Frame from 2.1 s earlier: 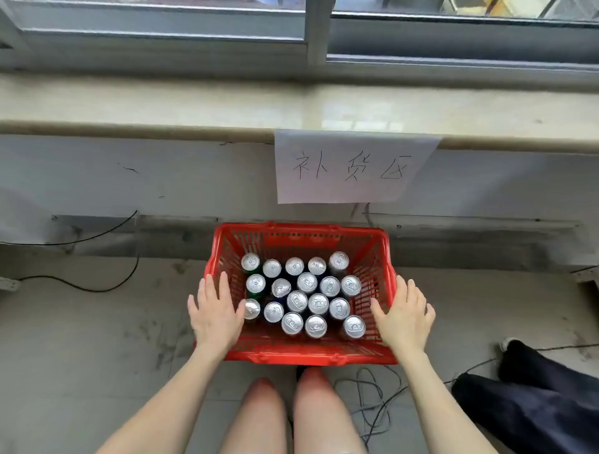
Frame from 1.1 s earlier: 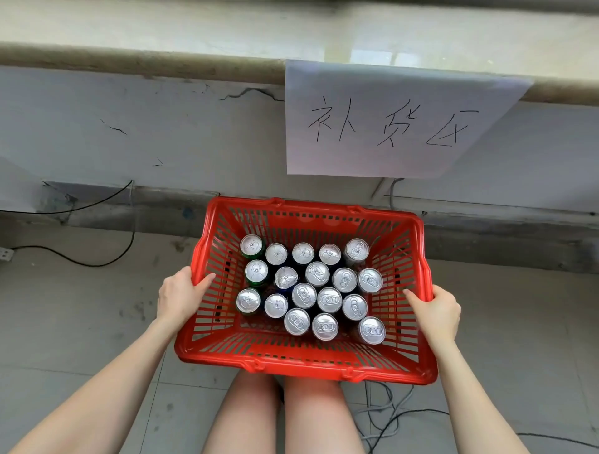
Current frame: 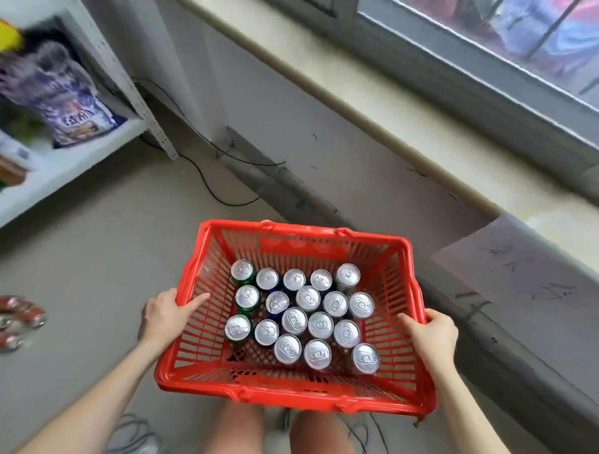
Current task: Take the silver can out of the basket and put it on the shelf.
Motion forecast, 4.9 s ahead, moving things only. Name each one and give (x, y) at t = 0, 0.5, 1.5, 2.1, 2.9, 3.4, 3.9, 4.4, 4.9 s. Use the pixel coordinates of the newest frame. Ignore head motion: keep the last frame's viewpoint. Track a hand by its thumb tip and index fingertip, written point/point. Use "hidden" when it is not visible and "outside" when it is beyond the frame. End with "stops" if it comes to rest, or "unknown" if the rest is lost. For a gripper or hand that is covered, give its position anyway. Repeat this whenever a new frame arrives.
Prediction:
red plastic shopping basket: (299, 316) (150, 244) (49, 206) (86, 222) (94, 225) (86, 223) stops
silver can with yellow band: (360, 306) (360, 306) (360, 306) (360, 306) (360, 306) (360, 306) (360, 306) (360, 306) (134, 206)
left hand: (207, 292)/(190, 309) (49, 262)/(40, 283) outside (44, 250)/(41, 265) (50, 255)/(54, 266) (50, 247)/(28, 253) (88, 215)/(72, 210) (108, 223)/(97, 220) (111, 224)/(100, 216)
right hand: (401, 313)/(405, 320) (249, 210)/(256, 215) (112, 167)/(119, 167) (128, 191)/(138, 189) (132, 194)/(144, 196) (132, 194)/(140, 185) (108, 198)/(110, 184) (126, 211)/(124, 198) (133, 212)/(131, 201)

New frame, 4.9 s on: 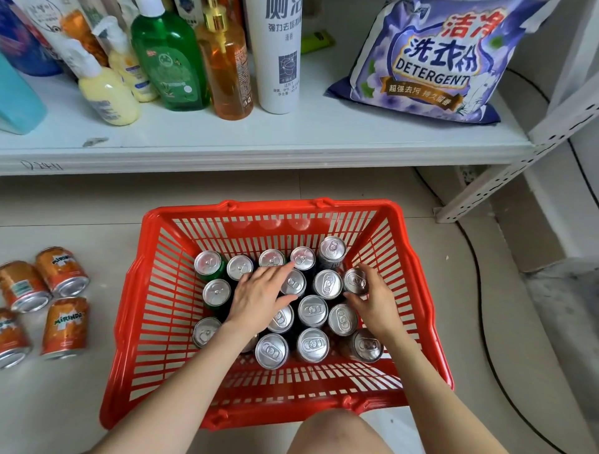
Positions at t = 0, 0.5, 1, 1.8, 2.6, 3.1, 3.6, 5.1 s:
silver can with yellow band: (292, 283) (292, 278) (288, 279) (278, 172) hidden hidden hidden hidden
silver can with yellow band: (356, 282) (358, 276) (363, 276) (478, 126) hidden hidden hidden hidden
left hand: (296, 293)/(290, 258) (297, 286)/(287, 256) (293, 289)/(285, 258) (289, 195)/(266, 127) unknown
right hand: (346, 294)/(357, 266) (347, 283)/(362, 262) (352, 278)/(369, 260) (414, 182)/(452, 119) unknown

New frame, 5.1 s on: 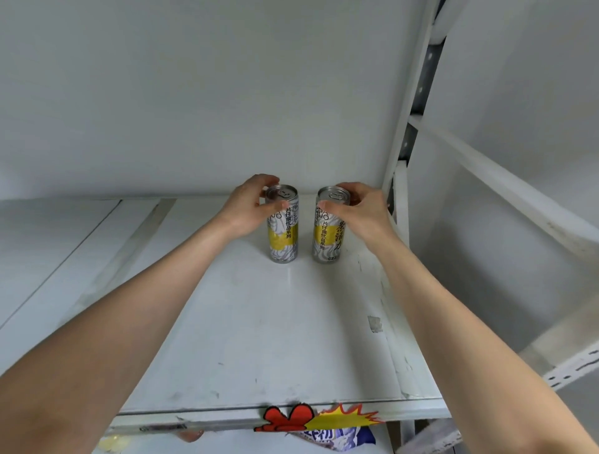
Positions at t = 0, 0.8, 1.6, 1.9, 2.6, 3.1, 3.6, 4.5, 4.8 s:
silver can with yellow band: (283, 225) (284, 220) (286, 189) stops
silver can with yellow band: (329, 225) (326, 221) (318, 189) stops
left hand: (286, 202)/(277, 179) (292, 240)/(274, 211) (294, 204)/(277, 182) (293, 204)/(278, 183) (263, 251)/(247, 218) (197, 444)/(180, 363) outside outside outside
right hand: (317, 204)/(332, 189) (316, 241)/(333, 217) (309, 204)/(324, 187) (310, 203)/(326, 186) (309, 248)/(332, 212) (284, 429)/(334, 357) outside outside outside

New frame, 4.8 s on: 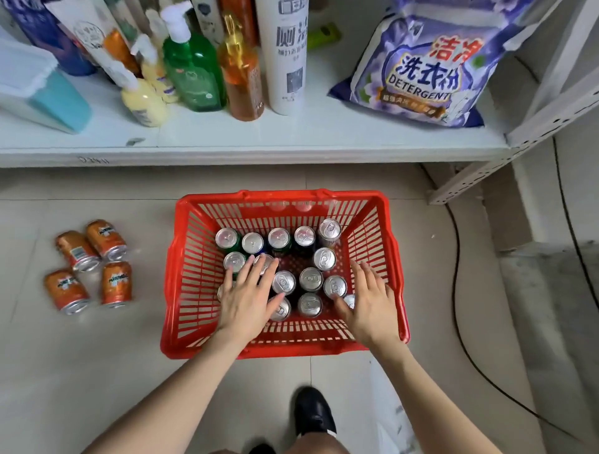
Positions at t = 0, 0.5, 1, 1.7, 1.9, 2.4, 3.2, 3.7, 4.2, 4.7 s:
silver can with yellow band: (335, 287) (335, 287) (337, 281) (342, 275) (343, 273) (352, 273) hidden hidden hidden hidden
left hand: (283, 296)/(272, 262) (289, 293)/(279, 264) (292, 285)/(283, 260) (289, 289)/(287, 259) (291, 288)/(286, 259) (285, 289)/(275, 256) unknown
right hand: (334, 291)/(355, 260) (324, 298)/(341, 270) (330, 294)/(340, 271) (335, 285)/(346, 264) (336, 282)/(349, 261) (342, 282)/(357, 256) unknown

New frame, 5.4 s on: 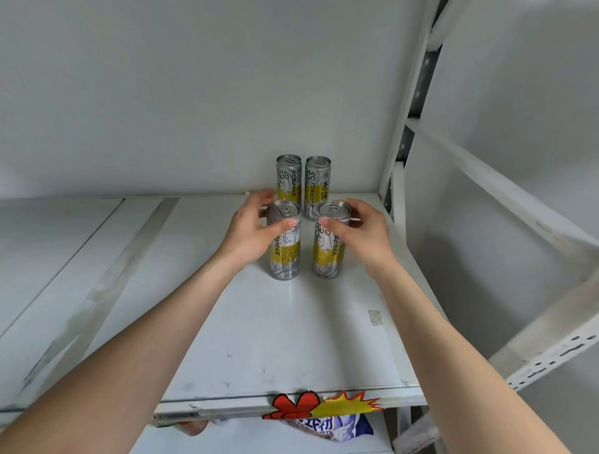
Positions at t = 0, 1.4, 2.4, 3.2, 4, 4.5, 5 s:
silver can with yellow band: (284, 240) (288, 205) stops
silver can with yellow band: (330, 239) (320, 206) (316, 203) stops
left hand: (295, 220)/(274, 191) (293, 226)/(280, 205) (273, 241)/(258, 218) outside outside outside outside
right hand: (320, 219)/(333, 206) (313, 226)/(328, 207) (318, 234)/(339, 215) outside/(334, 447) outside outside outside

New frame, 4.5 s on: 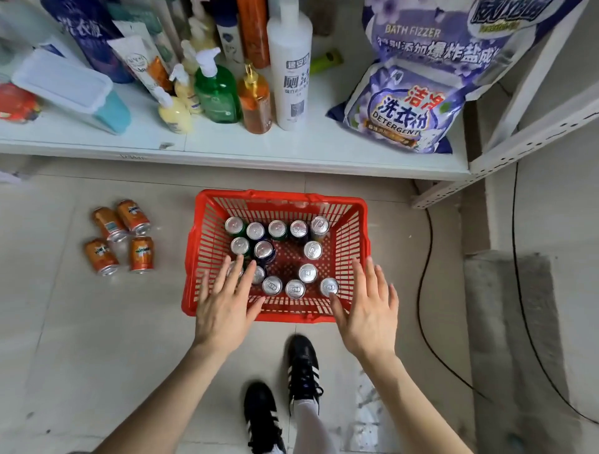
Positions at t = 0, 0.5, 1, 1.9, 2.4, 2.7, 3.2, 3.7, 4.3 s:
silver can with yellow band: (271, 286) (271, 286) (271, 286) (274, 276) (272, 265) (264, 258) (254, 251) hidden hidden
silver can with yellow band: (313, 251) (313, 251) (313, 251) (312, 247) (313, 243) (314, 240) (367, 228) hidden hidden
left hand: (261, 300)/(249, 265) (273, 286)/(264, 259) (278, 293)/(275, 262) (278, 285)/(273, 263) (277, 274)/(269, 252) (271, 272)/(260, 243) (267, 275)/(256, 213) unknown
right hand: (332, 290)/(359, 263) (308, 270)/(326, 249) (305, 258)/(323, 241) (305, 253)/(320, 237) (307, 248)/(322, 233) (307, 247)/(324, 228) (351, 241)/(386, 206) unknown

